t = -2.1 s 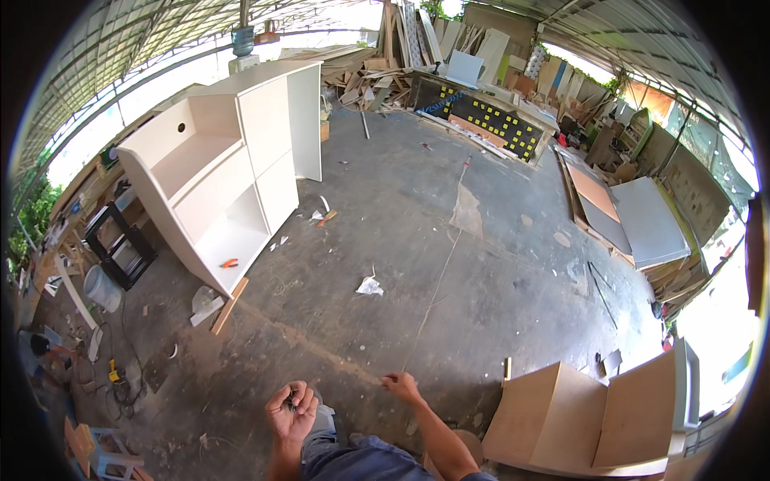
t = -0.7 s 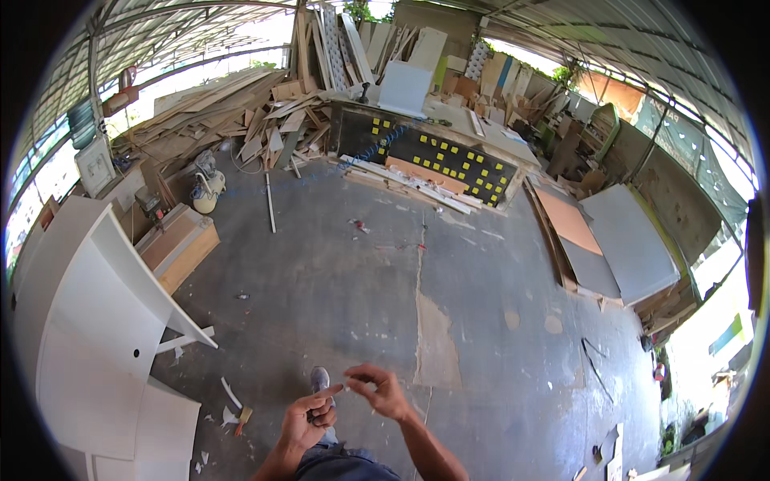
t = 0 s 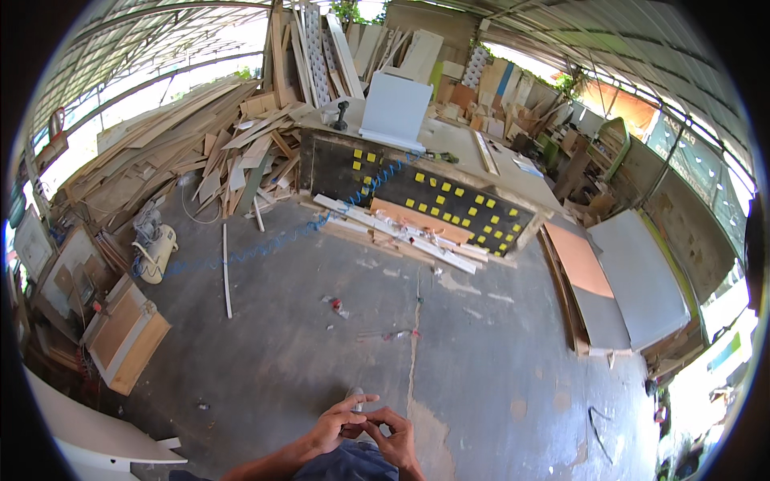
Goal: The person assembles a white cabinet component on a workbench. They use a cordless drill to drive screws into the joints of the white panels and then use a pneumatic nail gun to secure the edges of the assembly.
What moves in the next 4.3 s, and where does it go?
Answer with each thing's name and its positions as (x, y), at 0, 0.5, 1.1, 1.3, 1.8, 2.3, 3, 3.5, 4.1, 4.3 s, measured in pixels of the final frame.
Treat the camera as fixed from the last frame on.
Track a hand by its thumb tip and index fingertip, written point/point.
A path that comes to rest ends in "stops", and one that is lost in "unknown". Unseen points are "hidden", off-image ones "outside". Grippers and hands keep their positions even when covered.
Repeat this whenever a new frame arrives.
gray and black cordless drill: (342, 115) (342, 115) (342, 115) (342, 115) (339, 128) (345, 133) (376, 112) (367, 110) stops
handful of small screws: (311, 427) (345, 255) hidden hidden hidden hidden hidden hidden hidden hidden
left hand: (361, 418)/(375, 401) (344, 232)/(354, 235) (367, 154)/(367, 156) (358, 143)/(359, 145) (322, 120)/(324, 122) (334, 137)/(332, 140) (347, 134)/(346, 135) (357, 94)/(360, 94) (362, 89)/(364, 90) (363, 88)/(366, 89)
right hand: (363, 424)/(363, 417) (358, 233)/(357, 227) (370, 157)/(371, 154) (366, 147)/(367, 145) (338, 129)/(347, 123) (338, 128)/(340, 128) (370, 117)/(376, 118) (364, 108)/(370, 110) (360, 103)/(365, 101) (360, 101)/(365, 100)

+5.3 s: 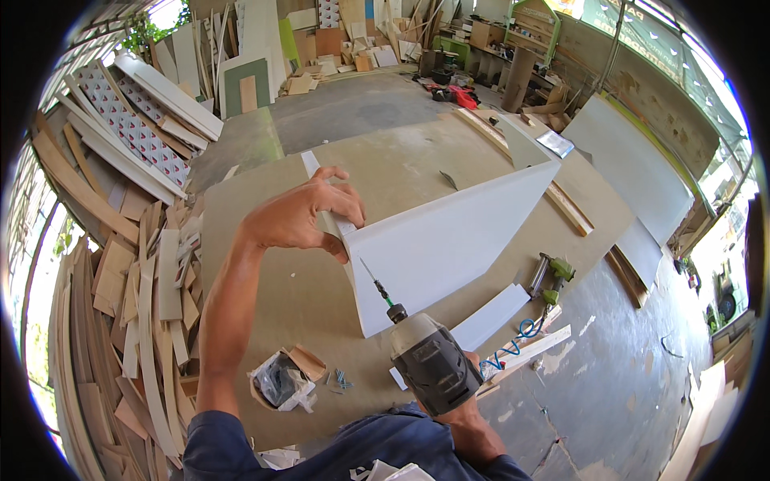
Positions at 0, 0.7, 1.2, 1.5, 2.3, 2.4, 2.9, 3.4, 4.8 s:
gray and black cordless drill: (433, 362) (433, 362) (437, 362) (438, 364) (436, 362) (435, 361) (430, 358) (419, 357) (411, 346)
single metal screw: (367, 268) (363, 266) (367, 265) (365, 265) (364, 263) (364, 263) (362, 261) (361, 257) (357, 256)
right hand: (405, 380)/(413, 347) (403, 380)/(411, 343) (407, 379)/(413, 351) (404, 383)/(411, 354) (403, 381)/(410, 350) (405, 379)/(411, 349) (399, 380)/(407, 335) (398, 376)/(405, 326) (392, 370)/(400, 312)

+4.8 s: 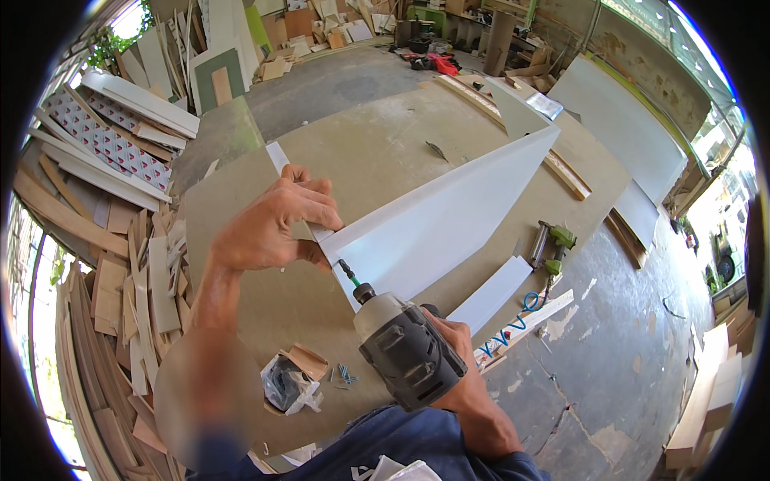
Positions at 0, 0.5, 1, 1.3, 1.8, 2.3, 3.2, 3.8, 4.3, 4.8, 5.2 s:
gray and black cordless drill: (409, 350) (411, 347) (396, 345) (412, 352) (461, 356) (463, 357) (478, 367) (477, 371) (451, 386) (451, 377) (450, 378)
single metal screw: hidden hidden hidden hidden hidden hidden hidden hidden (384, 343) (363, 329) (366, 328)
left hand: (322, 267)/(341, 243) (326, 270)/(340, 246) (323, 267)/(338, 246) (330, 270)/(325, 238) (348, 257)/(337, 233) (346, 255)/(346, 227) (329, 343)/(328, 342) (333, 376)/(328, 364) (361, 345)/(368, 337) (362, 337)/(371, 330) (365, 338)/(372, 325)
right hand: (392, 376)/(394, 314) (392, 372)/(394, 315) (388, 366)/(388, 312) (402, 372)/(403, 324) (440, 372)/(440, 355) (439, 367)/(441, 359) (454, 377)/(458, 370) (451, 380)/(457, 373) (430, 390)/(437, 384) (425, 385)/(431, 378) (422, 383)/(428, 377)

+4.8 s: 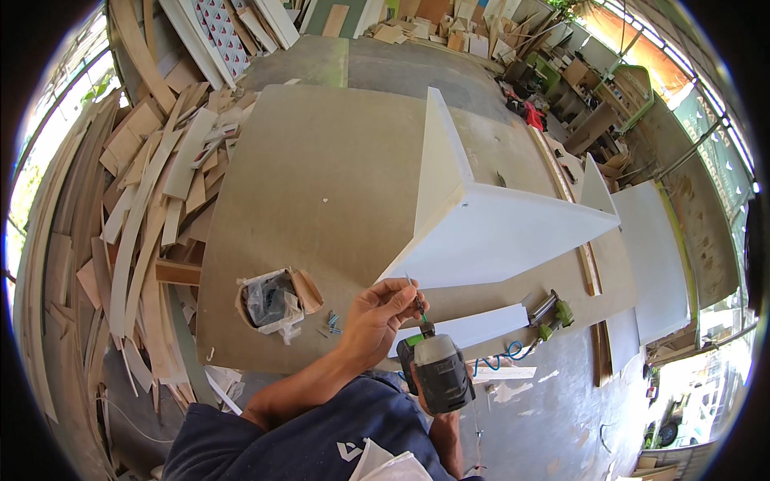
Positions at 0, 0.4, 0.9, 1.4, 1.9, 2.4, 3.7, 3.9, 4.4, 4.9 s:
gray and black cordless drill: (439, 372) (439, 372) (439, 355) (437, 346) (437, 344) (437, 344) (433, 340) (433, 340) (436, 336) (435, 330)
single metal screw: (410, 284) (415, 283) (431, 262) (430, 254) (433, 252) (432, 251) (428, 248) (427, 248) stops
left hand: (407, 290)/(415, 288) (412, 291)/(420, 285) (384, 246)/(400, 246) (403, 157)/(438, 179) (409, 159)/(437, 183) (409, 159)/(435, 183) (409, 162)/(433, 184) (409, 164)/(433, 186) (409, 165)/(433, 181) (409, 165)/(430, 176)
right hand: (414, 367)/(421, 364) (412, 364)/(419, 362) (413, 348)/(417, 346) (411, 349)/(418, 344) (410, 349)/(422, 337) (410, 349)/(422, 336) (403, 345)/(415, 333) (403, 345)/(414, 333) (408, 340)/(418, 328) (407, 334)/(419, 321)

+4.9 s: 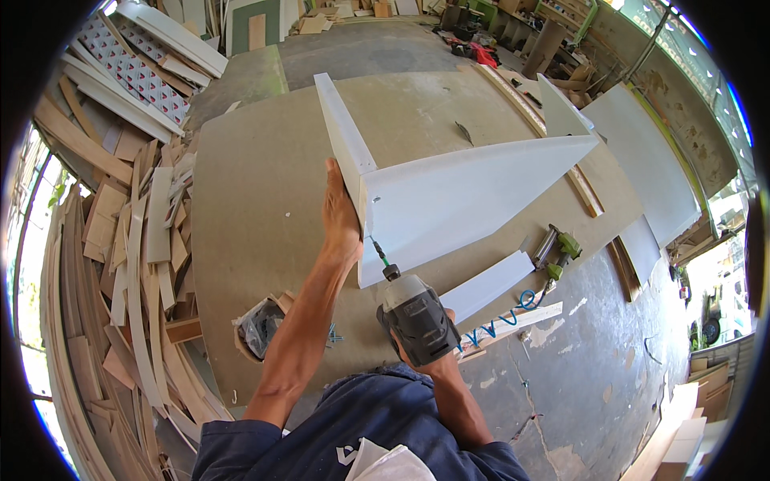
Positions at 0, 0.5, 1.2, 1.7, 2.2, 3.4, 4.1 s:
gray and black cordless drill: (419, 319) (416, 314) (410, 310) (428, 325) (448, 339) (456, 368) (482, 321)
left hand: (331, 162)/(361, 162) (329, 163)/(360, 165) (329, 163)/(363, 169) (331, 162)/(366, 169) (322, 188)/(359, 183) (331, 325)/(330, 320) (317, 333)/(315, 328)
right hand: (392, 331)/(398, 316) (388, 327)/(395, 309) (386, 324)/(391, 305) (407, 336)/(410, 320) (423, 342)/(427, 337) (430, 368)/(439, 355) (469, 335)/(471, 322)

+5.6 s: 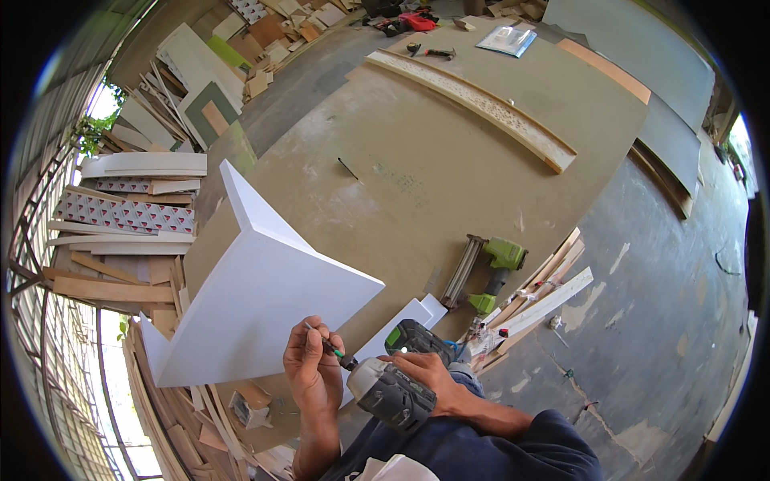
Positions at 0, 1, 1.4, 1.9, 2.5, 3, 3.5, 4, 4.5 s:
gray and black cordless drill: (393, 388) (367, 343) (360, 342) stops
single metal screw: (313, 329) (312, 271) stops
left hand: (314, 333)/(316, 320) (237, 167)/(261, 185) (237, 193)/(282, 196) (233, 190)/(290, 203) (234, 190)/(291, 204) (232, 190)/(291, 203) (232, 191)/(292, 203) (232, 191)/(292, 203) (233, 194)/(291, 217)
right hand: (389, 399)/(379, 360) (366, 354)/(364, 314) stops

